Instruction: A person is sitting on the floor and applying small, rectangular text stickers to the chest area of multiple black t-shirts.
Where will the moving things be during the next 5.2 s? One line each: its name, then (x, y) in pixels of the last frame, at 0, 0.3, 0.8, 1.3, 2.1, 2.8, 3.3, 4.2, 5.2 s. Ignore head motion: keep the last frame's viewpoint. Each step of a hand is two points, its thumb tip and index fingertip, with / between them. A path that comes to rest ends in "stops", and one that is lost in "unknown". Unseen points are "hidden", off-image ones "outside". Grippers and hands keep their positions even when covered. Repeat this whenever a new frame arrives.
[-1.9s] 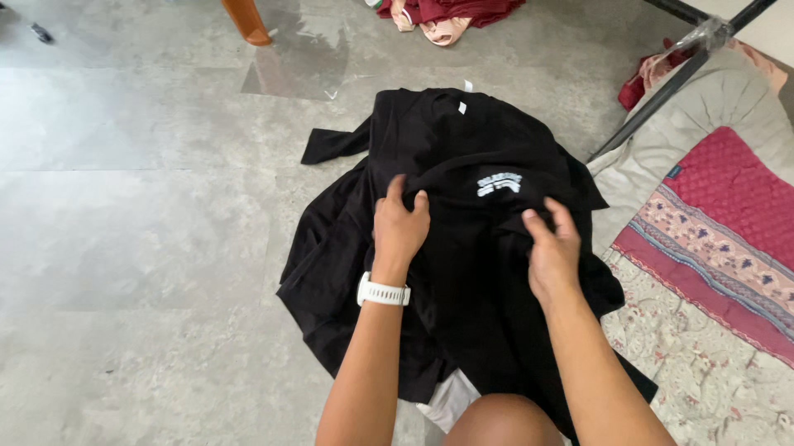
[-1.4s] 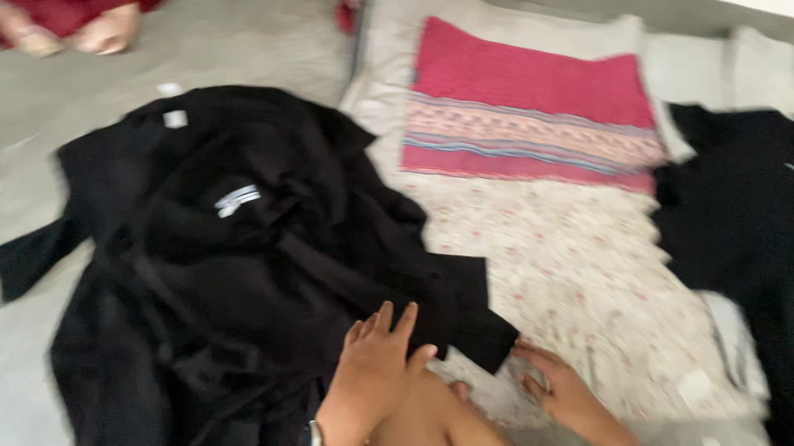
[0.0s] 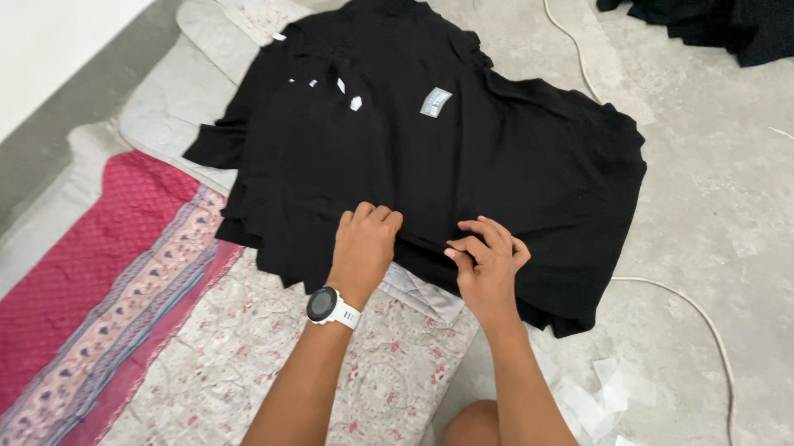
black t-shirt: (453, 167) (466, 250) outside outside outside stops
clear rectangular sticker film: (435, 102) (415, 186) outside outside outside outside outside outside outside
left hand: (389, 229)/(393, 233) (296, 341)/(299, 317) outside outside outside outside outside outside outside
right hand: (444, 248)/(448, 250) (366, 353)/(372, 344) outside outside outside/(297, 445) outside outside outside outside

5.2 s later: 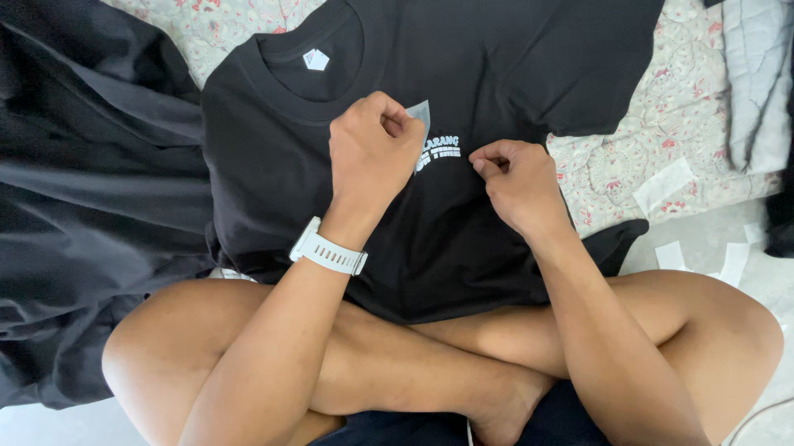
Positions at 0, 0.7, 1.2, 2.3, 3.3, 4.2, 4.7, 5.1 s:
black t-shirt: (397, 173) (397, 173) (397, 173) (416, 171) outside outside stops
clear rectangular sticker film: (418, 120) (458, 138) (470, 155) hidden hidden hidden hidden hidden
left hand: (401, 125)/(405, 130) (437, 122)/(439, 127) (457, 147)/(453, 133) (399, 196)/(390, 183) outside (538, 92)/(516, 71) outside outside
right hand: (483, 163)/(475, 158) (469, 140)/(461, 139) (474, 148)/(480, 151) (495, 206)/(495, 171) outside (700, 82)/(705, 67) outside outside

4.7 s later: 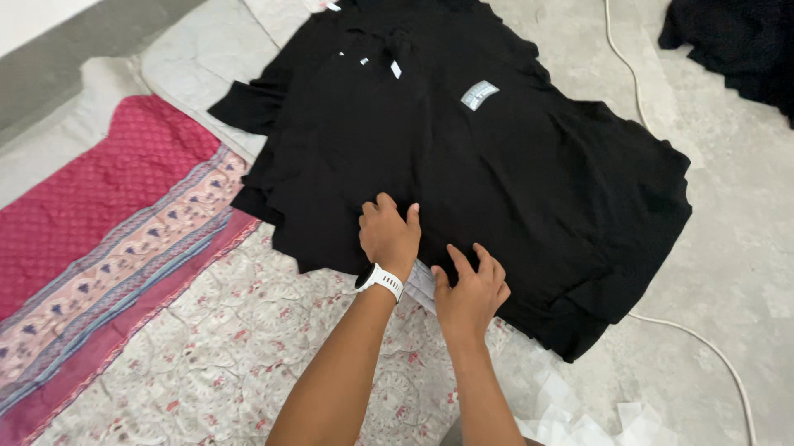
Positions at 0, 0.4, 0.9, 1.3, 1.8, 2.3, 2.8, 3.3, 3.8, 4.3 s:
black t-shirt: (490, 167) (478, 174) (512, 243) (368, 410) outside outside stops
clear rectangular sticker film: (479, 94) (479, 94) (474, 152) (343, 352) outside (239, 443) (239, 443) (239, 443) (244, 435) (236, 440)
left hand: (411, 208)/(394, 210) (402, 224)/(396, 237) (335, 273)/(332, 286) outside outside outside outside/(249, 440) (267, 444)/outside (253, 444)/outside (235, 445)/outside
right hand: (439, 271)/(451, 251) (455, 262)/(453, 265) (407, 351)/(403, 347) outside outside outside (301, 428)/(298, 424) (290, 433)/(292, 429) (276, 430)/(278, 431) (278, 427)/(277, 430)

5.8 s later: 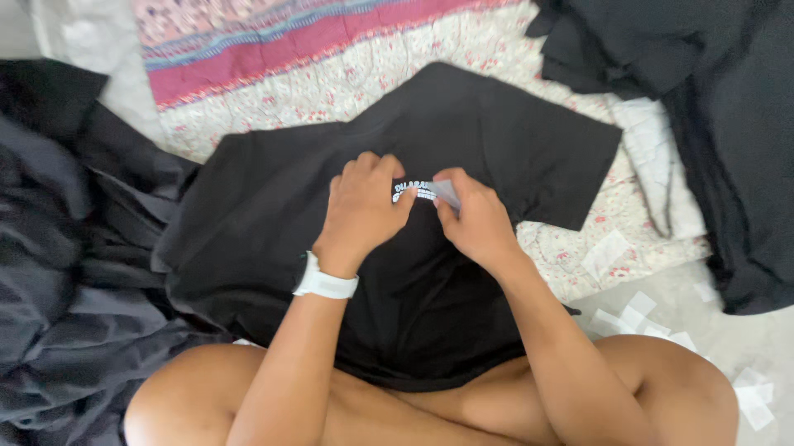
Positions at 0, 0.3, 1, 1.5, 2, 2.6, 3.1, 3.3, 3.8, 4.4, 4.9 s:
black t-shirt: (378, 235) (378, 235) (376, 240) (367, 277) outside (113, 211) stops
black t-shirt: (738, 124) (738, 124) (738, 124) (738, 124) (738, 124) (738, 124) (738, 124) (738, 124) outside outside outside
clear rectangular sticker film: (444, 193) (521, 247) (511, 272) (435, 258) outside (305, 250) (688, 187) (769, 204) hidden hidden hidden
left hand: (410, 191)/(396, 178) (379, 233)/(351, 199) (371, 240)/(358, 234) (343, 282)/(333, 268) outside (181, 317)/(162, 295) (506, 206)/(493, 178) (661, 160)/(644, 148) (713, 68)/(673, 62) (708, 52)/(698, 61) (726, 10)/(711, 21)
right hand: (440, 203)/(439, 180) (519, 261)/(519, 227) (497, 281)/(507, 272) (419, 268)/(426, 254) outside (303, 259)/(304, 255) (652, 178)/(664, 204) (756, 191)/(742, 213) (700, 211)/(749, 202) (747, 200)/(752, 200) outside

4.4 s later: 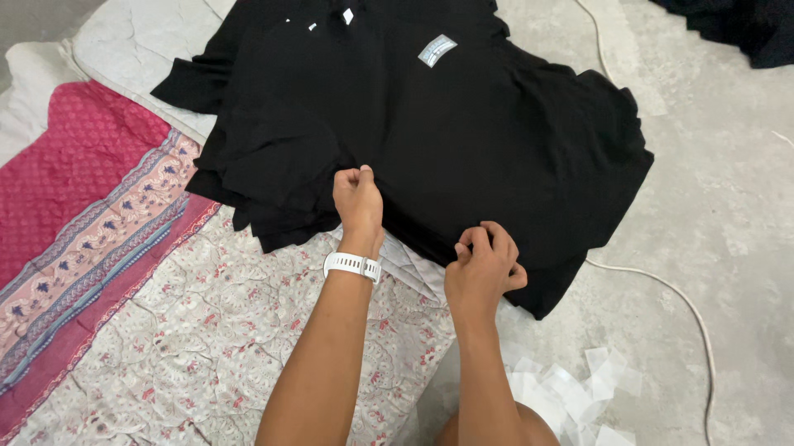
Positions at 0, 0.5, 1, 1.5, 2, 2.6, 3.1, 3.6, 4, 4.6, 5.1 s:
black t-shirt: (453, 142) (461, 154) (368, 300) outside outside outside stops
clear rectangular sticker film: (437, 50) (431, 56) (323, 188) outside (227, 437) (227, 437) (227, 437) (227, 437) (227, 437) (227, 437) (222, 441)
left hand: (364, 168)/(365, 176) (325, 166)/(320, 179) (151, 334)/(143, 352) outside outside outside/(243, 438) (241, 440)/(239, 441) (238, 440)/(239, 444) (233, 445)/outside outside outside
right hand: (462, 248)/(461, 250) (461, 236)/(460, 242) outside/(274, 424) outside outside (274, 425)/(267, 414) stops

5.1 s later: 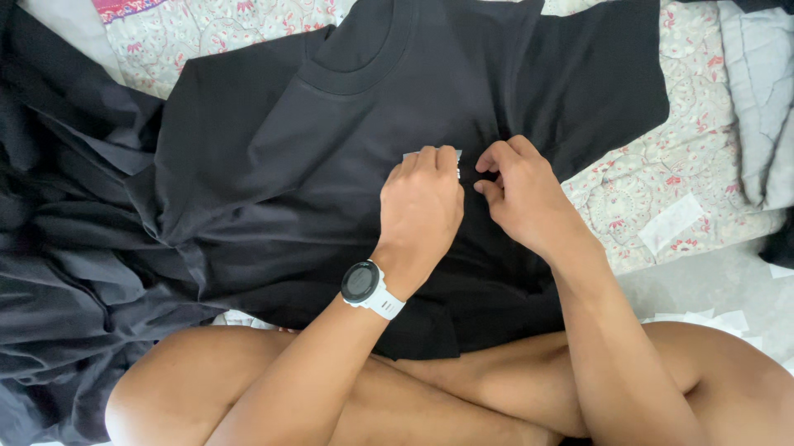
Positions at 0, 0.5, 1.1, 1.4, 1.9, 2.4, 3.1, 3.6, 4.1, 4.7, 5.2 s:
black t-shirt: (385, 192) (385, 192) (385, 192) (385, 192) (385, 192) (385, 192) (385, 192) (385, 192) (418, 237) outside outside
clear rectangular sticker film: (440, 156) (439, 157) (415, 150) (392, 147) (490, 195) (522, 240) outside hidden hidden hidden hidden
left hand: (445, 172)/(446, 171) (424, 161)/(421, 171) (393, 151)/(388, 160) (363, 146)/(361, 154) (460, 178)/(457, 183) (442, 271)/(451, 252) outside (471, 349)/(433, 294) (390, 327)/(383, 336) outside (52, 402)/(7, 379)
right hand: (482, 184)/(481, 170) (483, 183)/(483, 168) (483, 182)/(483, 167) (482, 183)/(483, 168) (476, 186)/(478, 179) (527, 235)/(526, 222) outside (580, 332)/(642, 298) (558, 314)/(586, 255) outside (104, 288)/(94, 244)

